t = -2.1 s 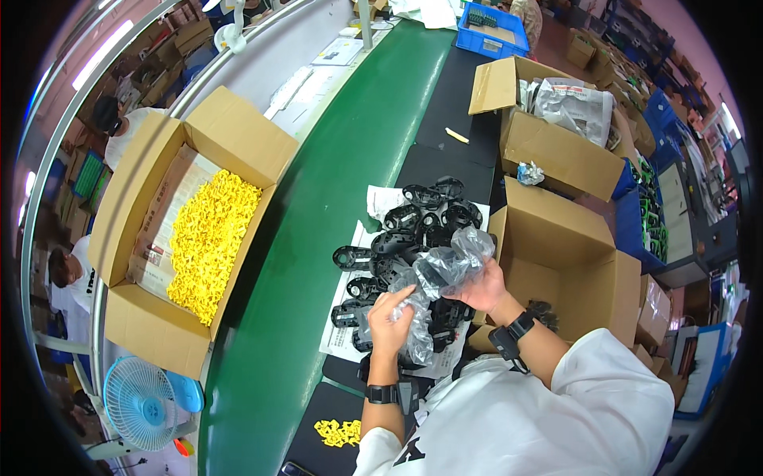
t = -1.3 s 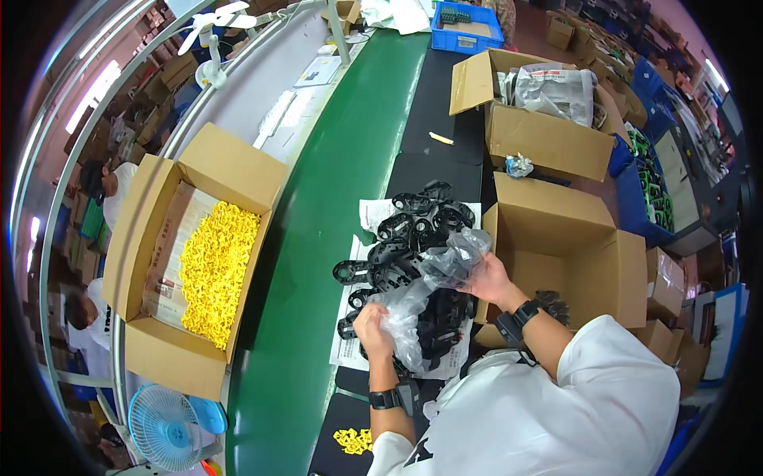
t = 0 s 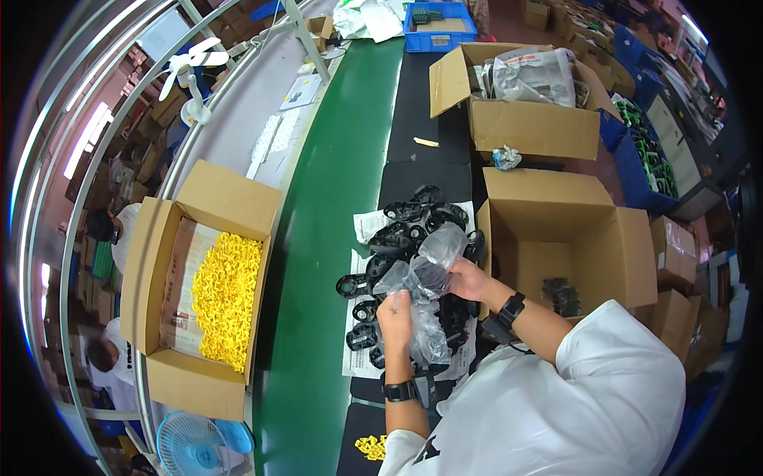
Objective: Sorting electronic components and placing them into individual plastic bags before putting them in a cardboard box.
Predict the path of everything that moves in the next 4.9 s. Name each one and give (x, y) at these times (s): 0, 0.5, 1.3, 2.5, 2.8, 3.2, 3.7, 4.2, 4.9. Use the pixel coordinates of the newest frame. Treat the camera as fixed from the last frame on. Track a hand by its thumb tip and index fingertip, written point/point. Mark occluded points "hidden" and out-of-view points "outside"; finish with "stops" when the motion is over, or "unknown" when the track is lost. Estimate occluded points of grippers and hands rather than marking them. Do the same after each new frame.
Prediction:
bunch of empty clear plastic bags: (422, 326) (385, 300) (433, 307) (448, 326) (531, 306) (579, 294) (620, 329) (589, 367) (616, 341)
bunch of bagged black parts: (436, 258) (455, 260) (463, 243) hidden hidden hidden hidden hidden hidden
left hand: (404, 291)/(405, 307) (371, 301)/(379, 313) (436, 300)/(428, 312) (416, 360)/(387, 351) (519, 343)/(511, 335) (564, 337)/(572, 310) (604, 356)/(617, 349) (575, 327)/(583, 312) (588, 305)/(585, 304)
right hand: (446, 265)/(430, 256) (450, 248)/(435, 251) (448, 248)/(440, 246) (577, 282)/(576, 278) (541, 304)/(531, 301) (554, 330)/(542, 318) (592, 351)/(593, 345) (580, 368)/(587, 370) (606, 350)/(619, 353)

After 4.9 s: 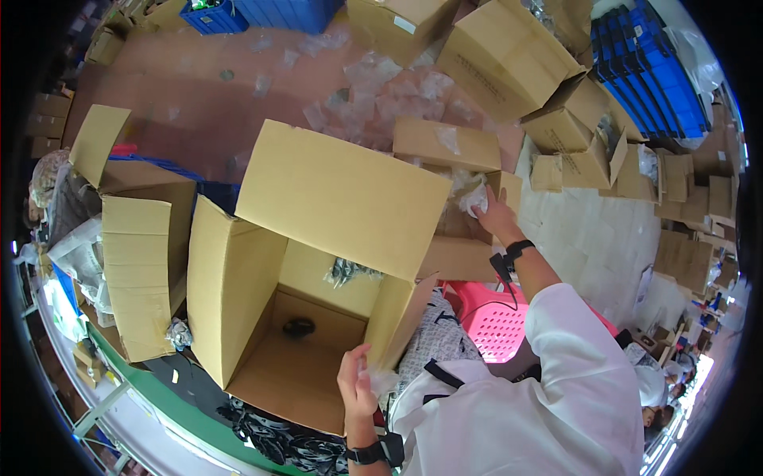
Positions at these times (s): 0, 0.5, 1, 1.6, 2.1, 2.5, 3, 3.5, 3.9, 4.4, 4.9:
bunch of bagged black parts: (352, 273) (352, 273) (352, 273) (370, 235) (371, 240) (356, 281) (286, 431) (325, 464) (304, 465) (300, 467) (295, 443)
left hand: (368, 367)/(368, 354) (431, 338)/(425, 315) (387, 381)/(365, 370) (379, 378)/(378, 375) (381, 379)/(380, 375) (380, 376)/(379, 370) (335, 442)/(287, 445) outside outside outside/(322, 473) outside
right hand: (474, 211)/(492, 183) (458, 304)/(453, 280) (364, 325)/(340, 312) (386, 245)/(378, 254) (393, 248)/(374, 255) (364, 286)/(346, 276) (297, 434)/(263, 420) (320, 473)/(307, 463) (277, 472)/(278, 465) (269, 462)/(276, 468) (267, 441)/(276, 446)

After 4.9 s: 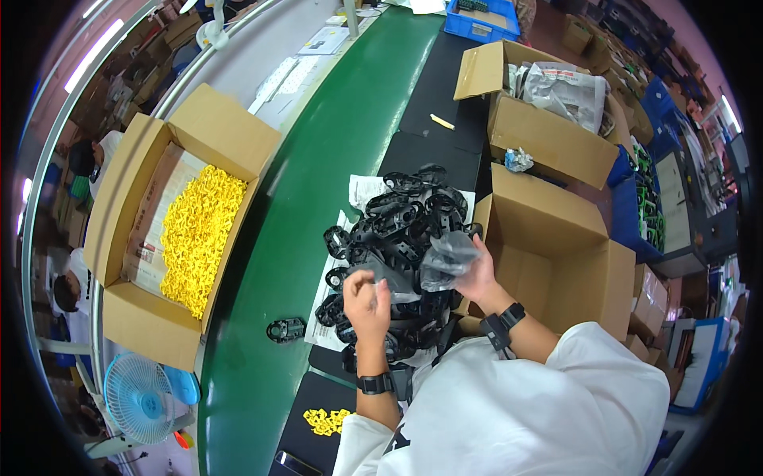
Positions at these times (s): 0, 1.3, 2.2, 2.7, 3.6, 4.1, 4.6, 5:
bunch of bagged black parts: (448, 262) (454, 243) (443, 244) hidden hidden hidden hidden hidden
bunch of empty clear plastic bags: (384, 278) (418, 279) (425, 270) (416, 251) (348, 306) (391, 363) (437, 399) (469, 421)
black plastic shell: (469, 262) (469, 262) (469, 262) (469, 262) (469, 262) (469, 262) (490, 253) (511, 244)
left hand: (381, 279)/(375, 291) (409, 268)/(396, 258) (425, 255)/(426, 241) (392, 245)/(389, 241) (319, 311)/(323, 307) (376, 361)/(364, 371) (482, 420)/(483, 419) (460, 406)/(462, 403)
right hand: (475, 234)/(446, 238) (476, 233)/(456, 233) (467, 233)/(455, 232) (462, 266)/(465, 252) (457, 285)/(453, 274) (498, 238)/(495, 241) (463, 277)/(459, 276) (521, 254)/(513, 249)

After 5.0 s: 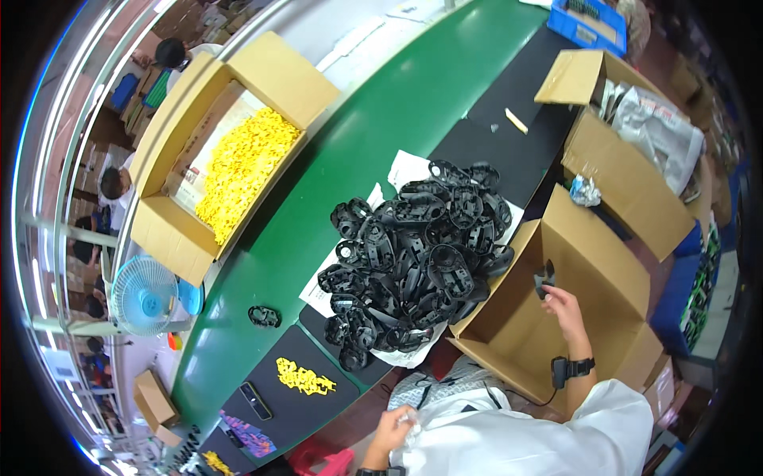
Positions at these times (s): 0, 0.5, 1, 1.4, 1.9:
bunch of empty clear plastic bags: (411, 438) (364, 387) (448, 406) (527, 462) hidden
black plastic shell: (544, 281) (408, 281) hidden hidden hidden
left hand: (412, 420)/(415, 418) (365, 379)/(363, 354) (431, 393)/(459, 367) outside outside/(605, 465)
right hand: (547, 298)/(543, 288) (408, 301)/(409, 278) (467, 387)/(467, 376) (535, 466)/(557, 459) (493, 414)/(488, 409)

